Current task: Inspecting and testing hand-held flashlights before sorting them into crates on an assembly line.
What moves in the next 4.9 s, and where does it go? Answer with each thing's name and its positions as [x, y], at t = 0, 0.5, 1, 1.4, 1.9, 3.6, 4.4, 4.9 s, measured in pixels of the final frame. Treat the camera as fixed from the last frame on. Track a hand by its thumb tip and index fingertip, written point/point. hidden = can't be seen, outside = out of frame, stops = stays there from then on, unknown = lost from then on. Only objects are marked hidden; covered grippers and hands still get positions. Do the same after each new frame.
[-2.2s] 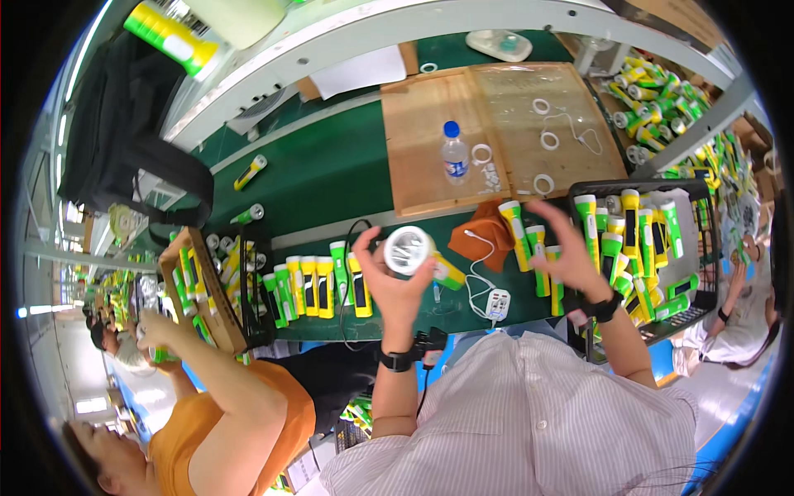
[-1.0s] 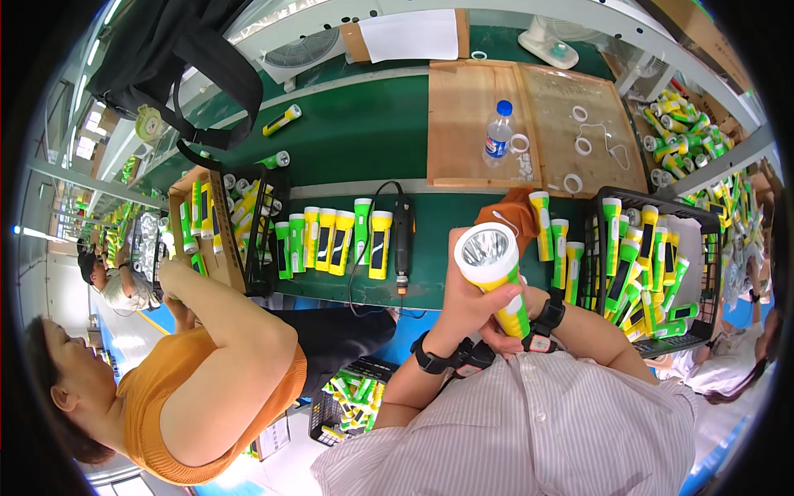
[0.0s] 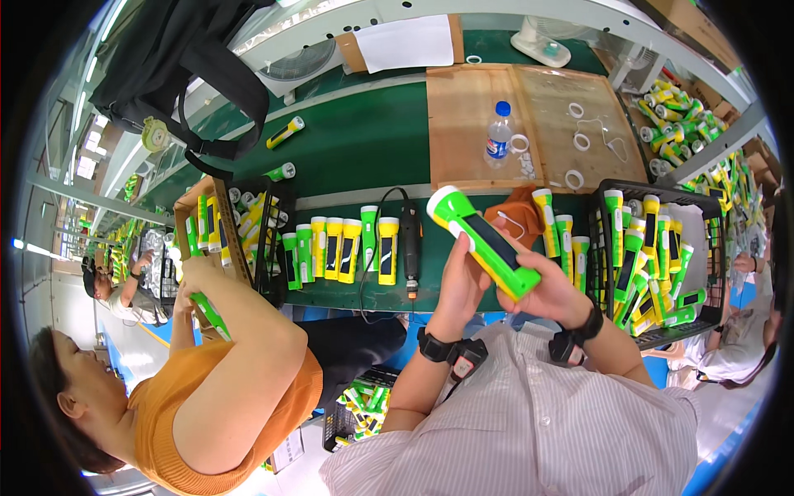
green and yellow flashlight: [484, 244] [477, 253] [471, 254] [473, 252] [469, 253] [490, 259] [464, 261] [467, 250]
white charging cable: [514, 224] [514, 224] [514, 224] [514, 224] [514, 224] [507, 266] [517, 243] [513, 228]
left hand: [460, 231]/[481, 213] [469, 234]/[479, 235] [470, 235]/[473, 237] [471, 226]/[477, 232] [470, 231]/[471, 232] [505, 269]/[473, 228] [456, 251]/[454, 238] [452, 243]/[467, 241]
right hand: [520, 267]/[489, 236] [485, 287]/[491, 243] [478, 295]/[480, 270] [476, 291]/[483, 268] [492, 299]/[491, 289] [510, 254]/[508, 247] [521, 217]/[509, 205] [479, 276]/[477, 245]

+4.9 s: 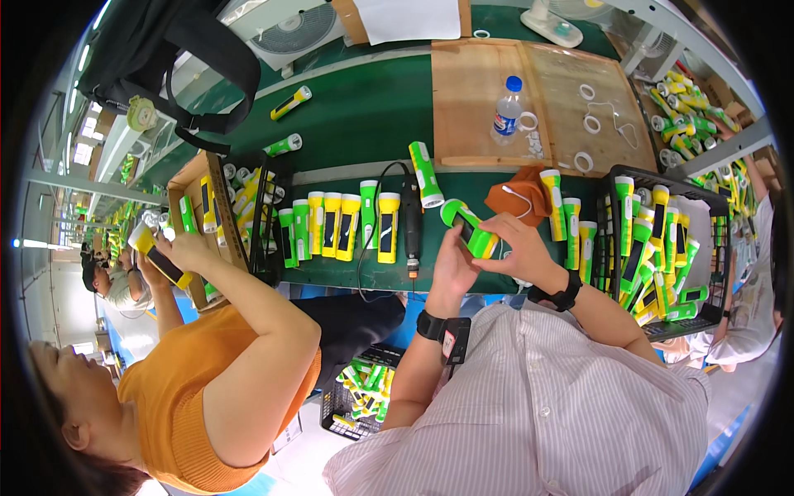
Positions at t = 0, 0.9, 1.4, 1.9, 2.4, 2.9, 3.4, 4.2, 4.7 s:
green and yellow flashlight: [471, 231] [682, 249] hidden hidden hidden hidden hidden hidden hidden
green and yellow flashlight: [426, 175] [425, 175] [439, 198] [462, 225] [483, 235] [472, 230] [470, 238] [466, 255] [480, 231]
white charging cable: [522, 203] [522, 203] [522, 203] [522, 203] [522, 203] [522, 203] [522, 203] [516, 223] [504, 233]
left hand: [456, 222]/[472, 221] [447, 204]/[430, 185] [448, 212]/[427, 195] [461, 216]/[466, 210] [477, 215]/[484, 215] [460, 200]/[469, 207] [465, 206]/[466, 207] [458, 233]/[466, 232] [489, 234]/[466, 208]
right hand: [484, 259]/[484, 226] [673, 265]/[682, 270] [573, 207]/[576, 179] [474, 269]/[478, 224] [487, 294]/[491, 250] [505, 304]/[500, 298] [504, 309]/[499, 305] [514, 189]/[512, 187] [497, 216]/[494, 209]

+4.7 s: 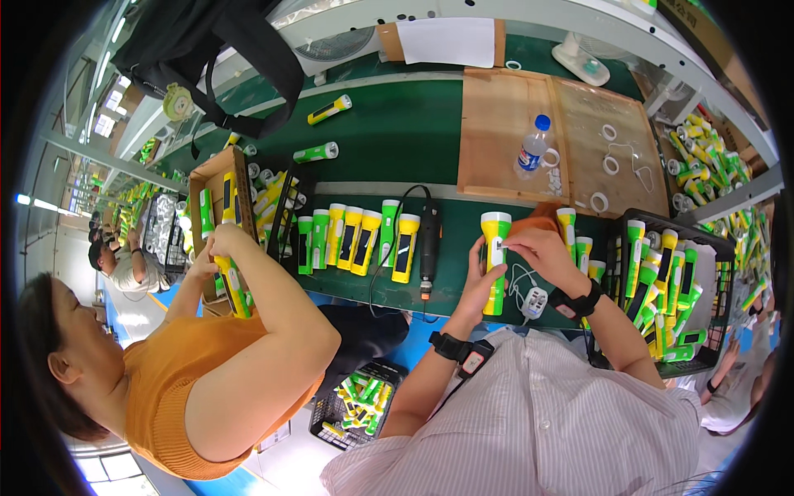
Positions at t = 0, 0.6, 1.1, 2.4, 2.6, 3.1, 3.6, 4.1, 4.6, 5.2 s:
green and yellow flashlight: [495, 262] [501, 266] [498, 257] [487, 237] [512, 238] [685, 287] hidden hidden hidden hidden
green and yellow flashlight: [315, 153] [315, 153] [315, 153] [315, 153] [315, 153] [315, 153] [329, 152] [379, 133] [525, 240] [515, 264]
white charging cable: [519, 267] [523, 272] [523, 271] [545, 244] stops
left hand: [503, 265]/[483, 238] [514, 278]/[487, 244] [504, 270]/[476, 231] [489, 246]/[472, 230] [522, 261]/[504, 233] [457, 178]/[454, 174] [353, 162]/[343, 137] [403, 146]/[392, 134] [507, 243]/[505, 218] [511, 236]/[511, 239]
right hand: [514, 249]/[511, 243] [521, 255]/[518, 249] [524, 247]/[524, 242] [503, 281]/[520, 252] [519, 283]/[528, 253] [674, 307]/[685, 311] [675, 306]/[691, 299] [672, 238]/[678, 224] [533, 280]/[527, 247] [511, 317]/[520, 278]

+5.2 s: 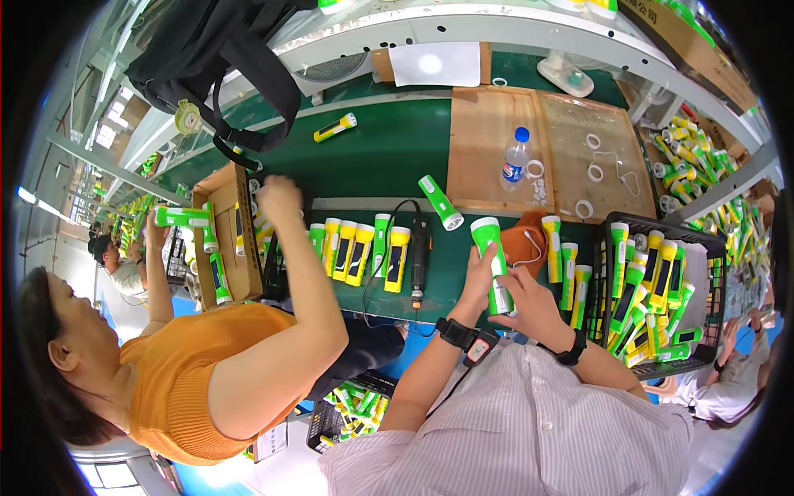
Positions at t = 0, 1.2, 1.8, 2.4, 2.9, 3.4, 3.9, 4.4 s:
green and yellow flashlight: [494, 265] [473, 284] [468, 279] [496, 263] [490, 268] [469, 256] [490, 240] [498, 227]
white charging cable: [533, 254] [517, 265] [520, 261] [514, 275] [511, 277] [517, 265] [533, 243] [533, 243]
left hand: [494, 243]/[495, 246] [480, 265]/[483, 264] [470, 261]/[479, 261] [507, 278]/[492, 244] [504, 284]/[485, 245] [461, 246]/[481, 248] [480, 246]/[492, 242] [505, 257]/[488, 230]
right hand: [496, 319]/[503, 280] [515, 249]/[519, 242] [514, 243]/[511, 235] [524, 261]/[517, 251] [518, 266]/[510, 256] [526, 258]/[521, 241] [499, 285]/[517, 267] [511, 281]/[523, 253]

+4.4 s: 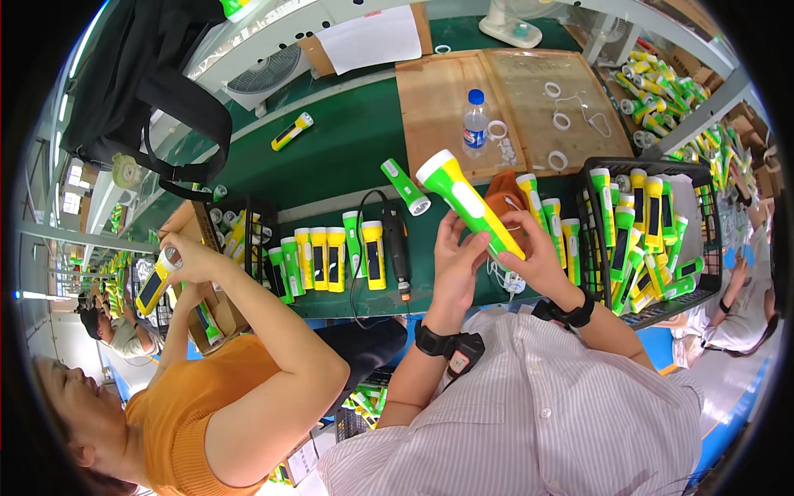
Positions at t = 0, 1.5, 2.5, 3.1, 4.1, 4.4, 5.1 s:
green and yellow flashlight: [469, 206] [445, 236] [459, 228] [464, 227] [451, 254] [451, 258] [458, 248]
left hand: [485, 232]/[460, 206] [415, 230]/[450, 205] [435, 220]/[468, 203] [439, 216]/[475, 201] [435, 251]/[426, 199] [454, 250]/[432, 217] [442, 251]/[444, 194]
right hand: [497, 257]/[503, 224] [472, 292]/[483, 238] [469, 288]/[480, 235] [476, 285]/[488, 233] [487, 299]/[478, 250] [481, 292]/[477, 255] [482, 234]/[451, 269]

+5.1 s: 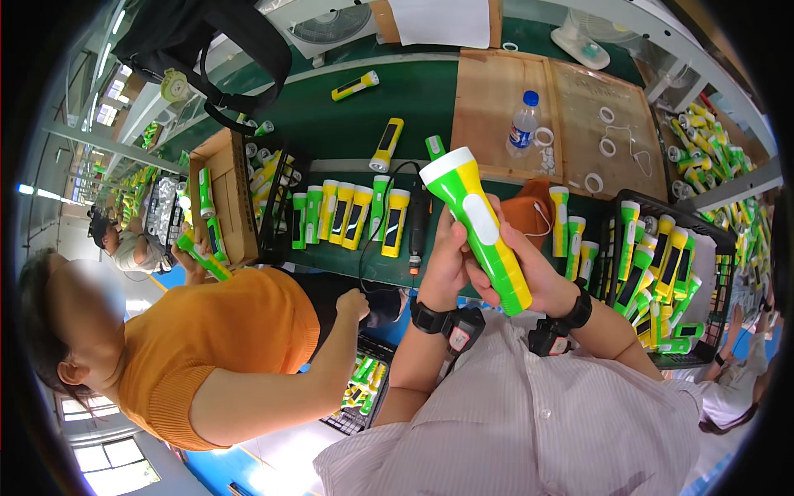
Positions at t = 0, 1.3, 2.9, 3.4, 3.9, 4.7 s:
green and yellow flashlight: [478, 229] [507, 308] [551, 93] [572, 30] [609, 27] [589, 12]
green and yellow flashlight: outside outside outside outside outside [525, 85]
left hand: [463, 226]/[478, 177] [502, 315]/[498, 250] [509, 257]/[500, 237] outside outside [562, 157]/[497, 61]
right hand: [504, 222]/[466, 248] [537, 309]/[497, 325] [563, 116]/[527, 94] [596, 39]/[556, 28] [636, 47]/[595, 24] [613, 36]/[586, 10]

